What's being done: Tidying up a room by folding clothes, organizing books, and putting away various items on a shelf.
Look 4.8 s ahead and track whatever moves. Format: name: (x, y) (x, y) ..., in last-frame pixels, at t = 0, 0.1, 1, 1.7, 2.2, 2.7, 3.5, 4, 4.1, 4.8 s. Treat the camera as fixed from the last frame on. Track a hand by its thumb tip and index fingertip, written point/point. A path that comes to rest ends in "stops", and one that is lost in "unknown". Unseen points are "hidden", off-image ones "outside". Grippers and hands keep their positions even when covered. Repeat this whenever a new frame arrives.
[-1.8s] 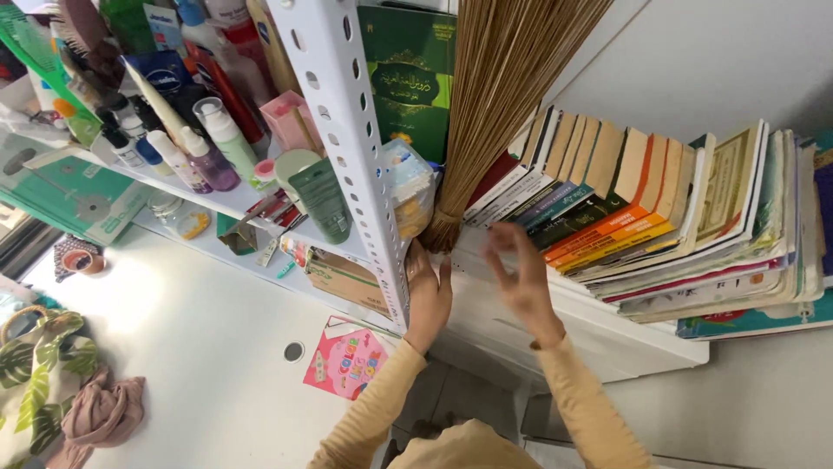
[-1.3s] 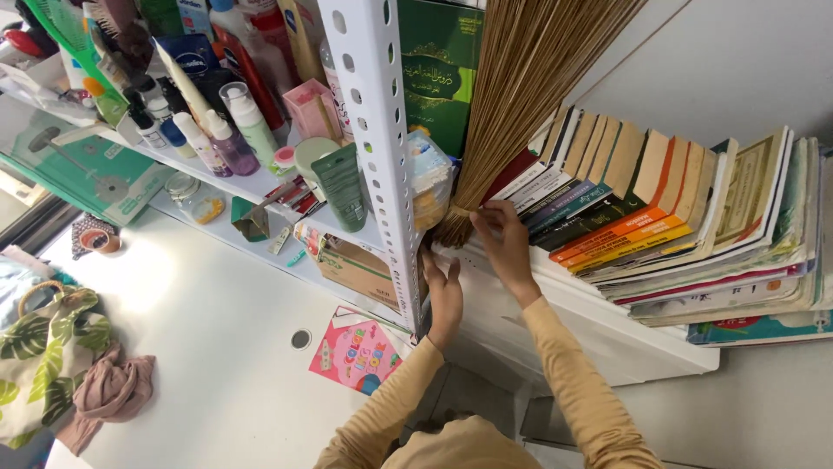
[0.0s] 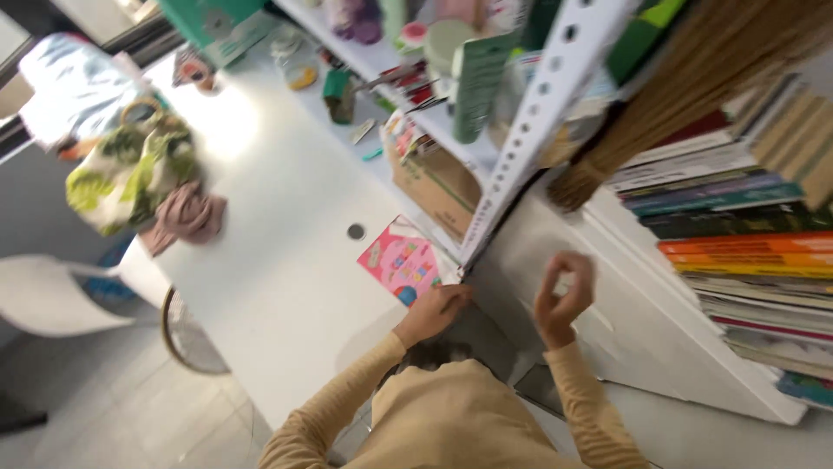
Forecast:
pink coloring book: (406, 263) (407, 265) (421, 285) outside outside outside outside outside outside hidden
left hand: (461, 300)/(473, 288) (435, 312)/(447, 299) (412, 320)/(412, 315) (738, 346)/(783, 327) outside outside outside outside outside (314, 358)/(314, 353)
right hand: (553, 257)/(552, 259) (502, 274)/(504, 274) (482, 312)/(485, 297) (725, 466)/outside outside outside (733, 338)/(728, 344) (707, 325)/(696, 348) (706, 326)/(690, 340) (467, 284)/(472, 295)

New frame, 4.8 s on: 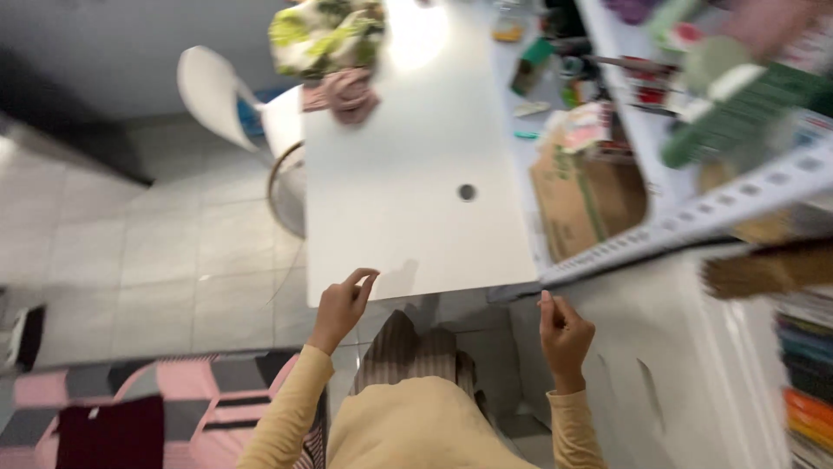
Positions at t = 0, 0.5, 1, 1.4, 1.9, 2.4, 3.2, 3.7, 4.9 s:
leaf-print tote bag: (328, 36) (328, 36) (328, 36) (328, 36) (328, 36) outside outside outside outside
dark brown door: (72, 154) (72, 154) (72, 154) (72, 154) (72, 154) (72, 154) (72, 154) (72, 154) outside
left hand: (375, 279)/(376, 275) (238, 290)/(233, 274) (153, 239)/(148, 219) (117, 149)/(112, 130) (137, 41)/(141, 26) outside outside outside outside
right hand: (546, 294)/(541, 306) (363, 261)/(365, 255) (242, 213)/(240, 195) (268, 143)/(273, 127) (273, 27)/(302, 9) outside (255, 8)/outside outside outside

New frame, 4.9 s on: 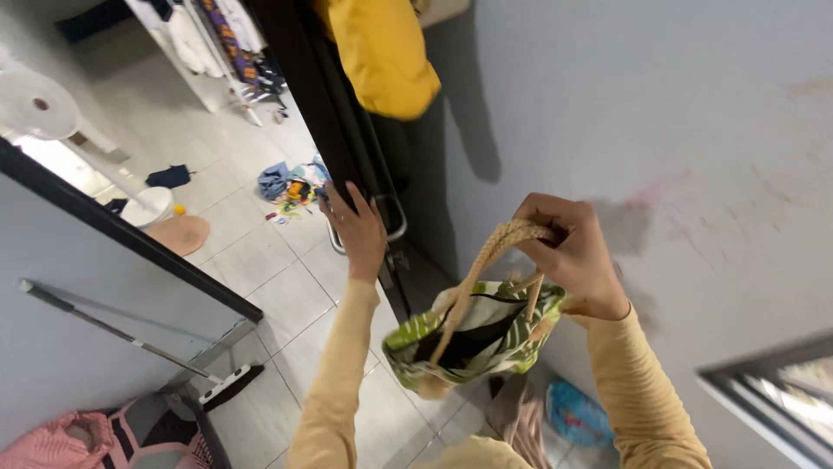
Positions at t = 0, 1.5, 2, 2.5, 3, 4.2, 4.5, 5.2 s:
leaf-print tote bag: (471, 336) (375, 297) (333, 320) (359, 198) (356, 121) (50, 120) (81, 188) (188, 181)
dark brown door: (332, 117) outside stops
cream handbag: (442, 10) (442, 10) (169, 219) (124, 212) (180, 238) hidden hidden hidden
left hand: (373, 197)/(348, 180) (193, 303)/(132, 337) (212, 273)/(102, 313) (222, 229)/(159, 218) outside unknown
right hand: (515, 232)/(519, 231) (299, 271)/(283, 161) (257, 229)/(256, 233) (242, 161)/(254, 153) outside unknown

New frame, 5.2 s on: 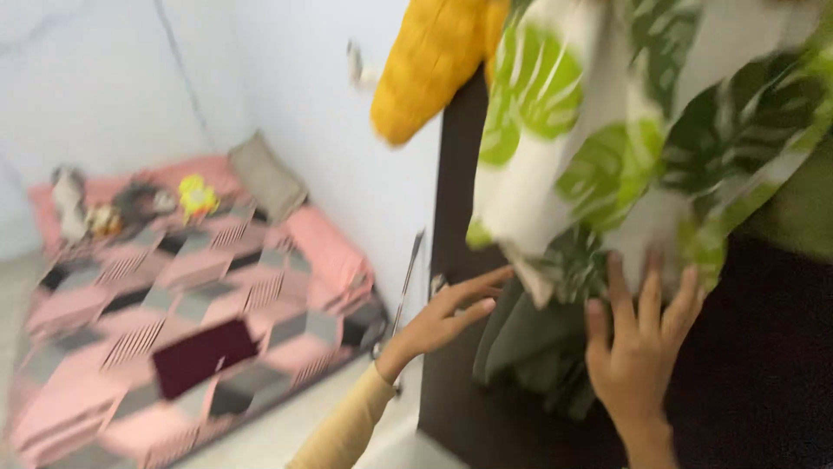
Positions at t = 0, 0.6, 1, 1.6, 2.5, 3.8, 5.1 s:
left hand: (484, 300)/(493, 264) outside outside outside outside outside outside
right hand: (587, 303)/(611, 259) (445, 418)/(430, 385) outside outside outside outside outside

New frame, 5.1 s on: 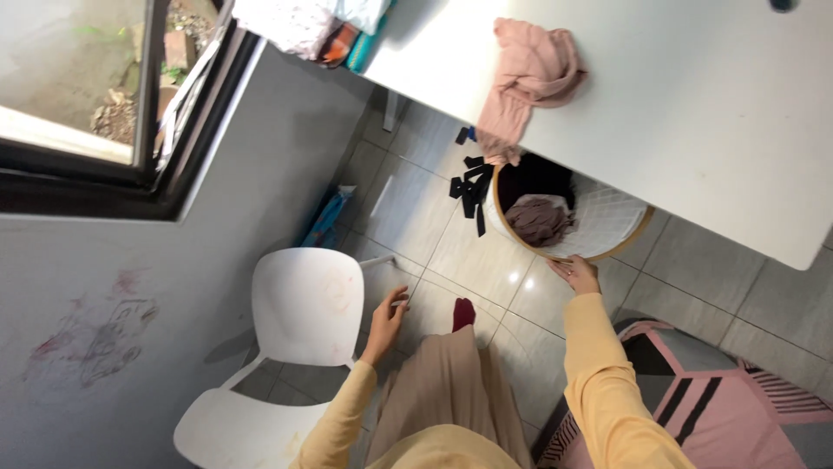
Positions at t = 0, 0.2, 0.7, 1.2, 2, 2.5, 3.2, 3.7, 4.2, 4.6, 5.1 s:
white laundry basket: (569, 211) (557, 220) (573, 278) (600, 329) stops
black fabric straps: (470, 191) (470, 191) (470, 191) (470, 191) (487, 214) (478, 235) (476, 259) (549, 311) (597, 334) stops
red toy car: (462, 134) (462, 134) (462, 134) (462, 134) (462, 134) (447, 174) (421, 247) (437, 296) (484, 329) (534, 328) (627, 132)
left hand: (404, 301)/(405, 286) (419, 300)/(422, 287) (438, 280)/(443, 271) (419, 267)/(425, 259) (445, 208)/(442, 200) (456, 190)/(458, 182) (428, 259)/(423, 261) (439, 287)/(445, 285) (476, 302)/(486, 284) (511, 282)/(516, 290) (582, 127)/(583, 147)
right hand: (571, 252)/(566, 252) (575, 252)/(572, 256) (588, 336)/(590, 332) (610, 299)/(644, 301) (472, 223)/(493, 196) (476, 247)/(474, 243) (471, 251)/(474, 246) (576, 371)/(582, 353) (631, 412)/(669, 391) (538, 324)/(548, 293) (604, 163)/(614, 146)

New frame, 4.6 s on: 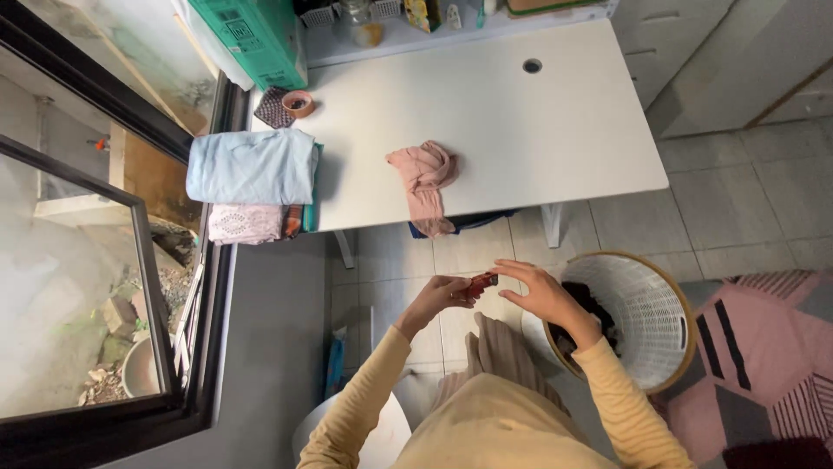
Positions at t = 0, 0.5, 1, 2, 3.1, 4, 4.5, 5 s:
red toy car: (482, 283) (466, 112) (547, 58) (547, 78) hidden hidden hidden hidden
rolled black and blue mat: (466, 223) (466, 223) (466, 223) (466, 223) (466, 223) (469, 225) (464, 258) (453, 275)
left hand: (465, 283)/(476, 290) (451, 158)/(462, 171) (434, 158)/(444, 161) (363, 260)/(373, 254) (359, 323)/(361, 321) (408, 281)/(408, 281) (425, 287)/(423, 289) (437, 312)/(440, 307)
right hand: (501, 298)/(493, 270) (477, 170)/(476, 157) (545, 90)/(554, 96) (506, 161)/(514, 158) (439, 324)/(437, 313) (448, 245)/(431, 220) (456, 288)/(438, 274) (455, 300)/(434, 287)

